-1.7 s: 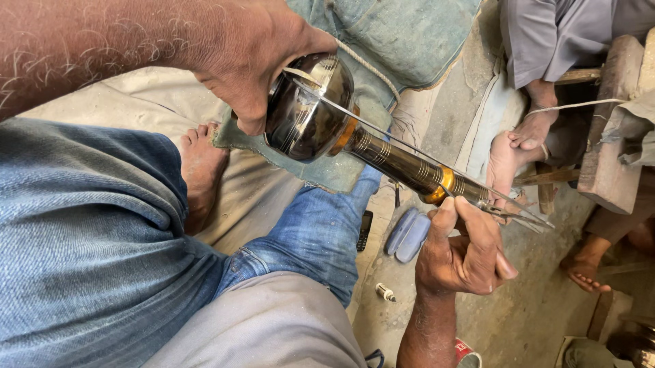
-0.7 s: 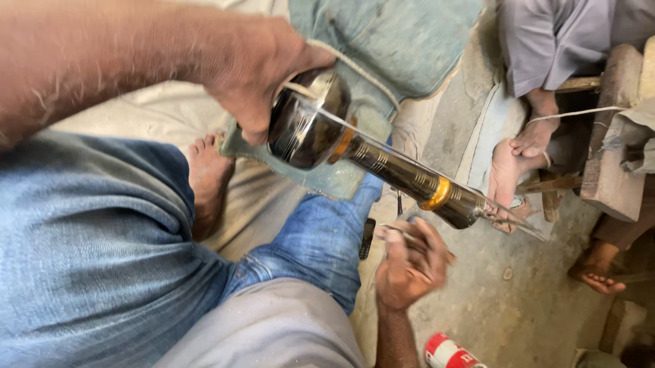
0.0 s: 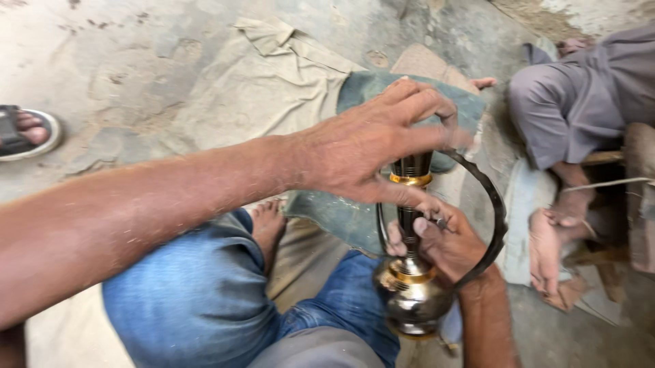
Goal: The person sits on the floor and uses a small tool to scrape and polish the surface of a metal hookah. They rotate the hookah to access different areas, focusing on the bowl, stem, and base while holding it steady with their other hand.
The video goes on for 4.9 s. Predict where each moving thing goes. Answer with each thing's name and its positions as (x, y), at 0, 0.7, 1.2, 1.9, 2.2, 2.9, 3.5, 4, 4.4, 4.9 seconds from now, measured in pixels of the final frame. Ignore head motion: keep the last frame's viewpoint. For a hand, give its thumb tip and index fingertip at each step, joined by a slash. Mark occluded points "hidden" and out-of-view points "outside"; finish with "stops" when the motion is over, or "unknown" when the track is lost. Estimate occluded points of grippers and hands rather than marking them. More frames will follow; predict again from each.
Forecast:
black and gold metal hookah with curved spout and handle: (411, 245) (427, 221) (438, 268) (410, 251) (410, 248) (402, 244) (405, 242) (401, 243) (404, 242) (398, 244)
small scraping tool with wooden handle: (438, 221) (433, 251) (401, 219) (355, 243) (356, 239) (350, 248) (352, 238) (352, 243) (352, 235) (347, 248)
left hand: (415, 204)/(442, 144) (410, 167)/(391, 150) (344, 215)/(362, 188) (306, 274)/(306, 246) (312, 268)/(308, 240) (309, 272)/(309, 242) (309, 274)/(308, 244) (310, 273)/(308, 244) (305, 279)/(307, 243) (304, 279)/(306, 244)
right hand: (414, 223)/(397, 209) (425, 252)/(420, 245) (381, 215)/(397, 201) (339, 244)/(351, 237) (339, 239)/(350, 231) (335, 248)/(344, 240) (337, 238)/(346, 229) (337, 242)/(344, 234) (337, 231)/(345, 224) (332, 245)/(339, 236)

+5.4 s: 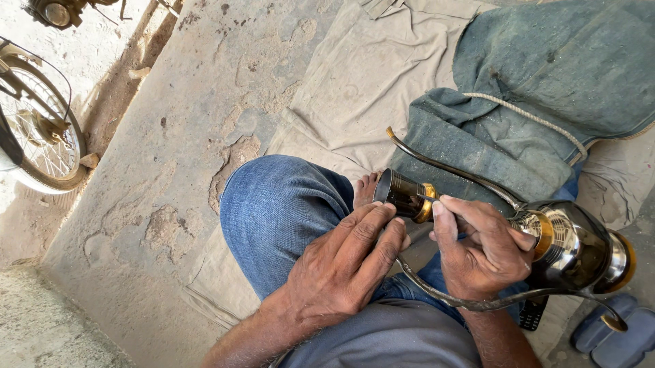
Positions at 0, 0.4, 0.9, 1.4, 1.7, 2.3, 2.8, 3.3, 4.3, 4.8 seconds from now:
small scraping tool with wooden handle: (458, 213) (454, 221) (447, 228) (451, 210) (457, 211) (450, 207) (440, 214) (446, 204) stops
right hand: (440, 205)/(448, 195) (435, 218)/(446, 208) (431, 225)/(440, 216) (430, 200)/(439, 190) (435, 201)/(443, 193) (425, 197)/(433, 188) (418, 209)/(429, 201) (423, 196)/(431, 187) (422, 200)/(429, 189) (428, 196)/(434, 185)

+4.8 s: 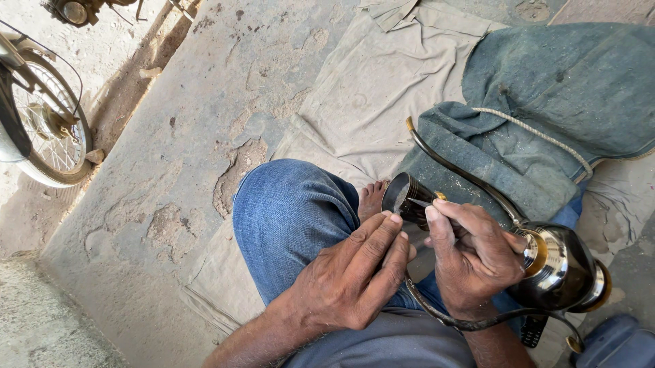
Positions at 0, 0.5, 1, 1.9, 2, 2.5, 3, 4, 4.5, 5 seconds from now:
black and gold metal hookah with curved spout and handle: (530, 250) (531, 252) (527, 249) (572, 207) (580, 205) (601, 210) (512, 233) (458, 270) (464, 272) (467, 271)
small scraping tool with wooden handle: (455, 220) (456, 218) (449, 218) (487, 212) (489, 212) (506, 209) (569, 280) (611, 285) (619, 243) (620, 238)
left hand: (407, 258)/(403, 236) (405, 260)/(403, 238) (404, 259)/(402, 238) (419, 196)/(435, 170) (422, 184)/(443, 161) (447, 184)/(465, 158) (496, 175)/(540, 147) (544, 201)/(558, 182) (501, 180)/(617, 160) (535, 193)/(619, 168)
right hand: (433, 209)/(441, 199) (433, 207)/(441, 196) (426, 210)/(433, 199) (465, 176)/(490, 195) (463, 179)/(489, 196) (490, 198)/(506, 188) (547, 259)/(544, 234) (531, 296)/(619, 264) (569, 223)/(598, 218) (574, 206)/(598, 210)

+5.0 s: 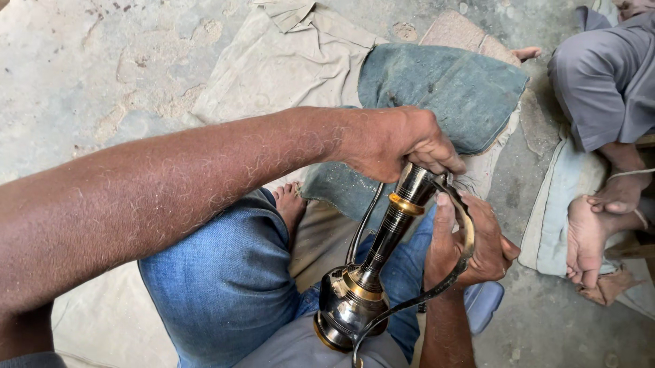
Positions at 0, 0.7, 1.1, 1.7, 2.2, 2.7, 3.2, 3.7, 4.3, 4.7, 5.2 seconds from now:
black and gold metal hookah with curved spout and handle: (374, 263) (375, 264) (377, 263) (370, 261) (361, 260) (362, 260) (371, 266) (373, 273) (377, 275) (386, 276) (378, 277)
small scraping tool with wooden handle: (473, 220) (471, 225) (469, 218) (474, 218) (439, 201) (448, 223) (436, 260) (434, 264) (419, 285) (429, 260) (410, 287)
left hand: (418, 190)/(469, 168) (423, 191)/(472, 177) (426, 184)/(476, 176) (409, 180)/(462, 166) (358, 163)/(418, 154) (387, 175)/(423, 168) (439, 179)/(456, 168) (443, 176)/(441, 167) (457, 173)/(468, 168) (487, 178)/(512, 144) (476, 184)/(485, 161)
right hand: (444, 198)/(459, 200) (442, 199)/(454, 199) (445, 197)/(454, 197) (441, 204)/(461, 196) (409, 188)/(426, 185) (417, 209)/(429, 209) (409, 247)/(420, 247) (415, 251)/(422, 251) (407, 268)/(413, 268) (418, 250)/(423, 250) (396, 270)/(400, 270)

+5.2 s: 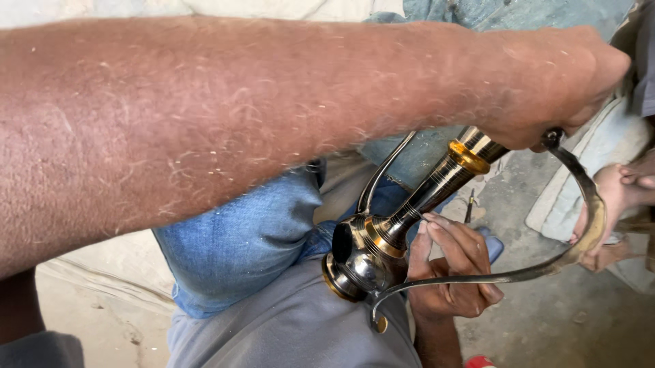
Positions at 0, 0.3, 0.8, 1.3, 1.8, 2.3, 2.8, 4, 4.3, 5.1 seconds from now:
black and gold metal hookah with curved spout and handle: (399, 223) (391, 220) (389, 219) (393, 221) (331, 175) (386, 219) (382, 219) (395, 215) (397, 217) (394, 209)
small scraping tool with wooden handle: (440, 240) (449, 211) (441, 200) (420, 216) (399, 221) (440, 296) (523, 176) (505, 182) (514, 173) (504, 162)
left hand: (535, 139)/(558, 113) (460, 116)/(476, 118) (438, 120)/(450, 117) (454, 85)/(476, 92) (347, 71)/(340, 76) (475, 104)/(436, 108) (487, 107)/(491, 122) (491, 127)/(500, 148) (500, 123)/(508, 146) (485, 113)/(497, 133)
right hand: (427, 221)/(434, 223) (427, 201)/(440, 201) (412, 186)/(430, 187) (400, 208)/(410, 210) (400, 225)/(399, 223) (427, 281)/(426, 279) (492, 169)/(524, 162) (489, 164)/(503, 166) (502, 160)/(521, 160) (481, 150)/(504, 147)

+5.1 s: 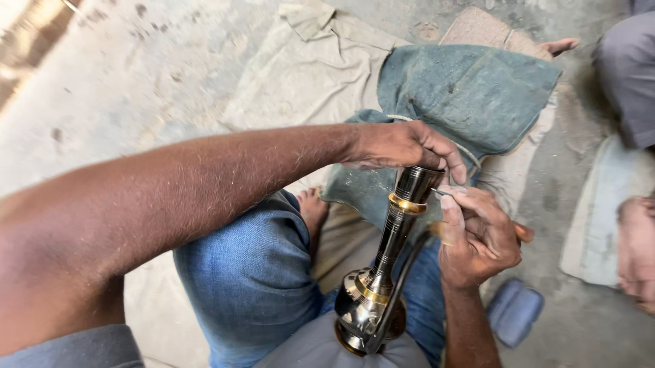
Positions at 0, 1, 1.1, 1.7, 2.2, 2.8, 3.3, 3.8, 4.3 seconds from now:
black and gold metal hookah with curved spout and handle: (384, 266) (375, 265) (374, 265) (377, 274) (386, 279) (397, 280) (408, 283) (408, 285) (374, 277)
small scraping tool with wooden handle: (471, 209) (450, 209) (451, 213) (427, 267) (429, 278) (443, 282) (441, 266) (422, 292) (425, 255)
left hand: (444, 169)/(462, 184) (433, 163)/(450, 177) (436, 162)/(453, 176) (443, 169)/(464, 185) (460, 173)/(480, 188) (481, 166)/(495, 187) (508, 171)/(507, 186) (499, 176)/(492, 187) (428, 166)/(448, 182)
right hand: (449, 201)/(465, 195) (423, 199)/(436, 197) (425, 206)/(437, 204) (412, 258)/(420, 253) (415, 269)/(421, 266) (431, 271)/(436, 269) (429, 257)/(433, 260) (413, 282)/(414, 280) (407, 253)/(419, 250)

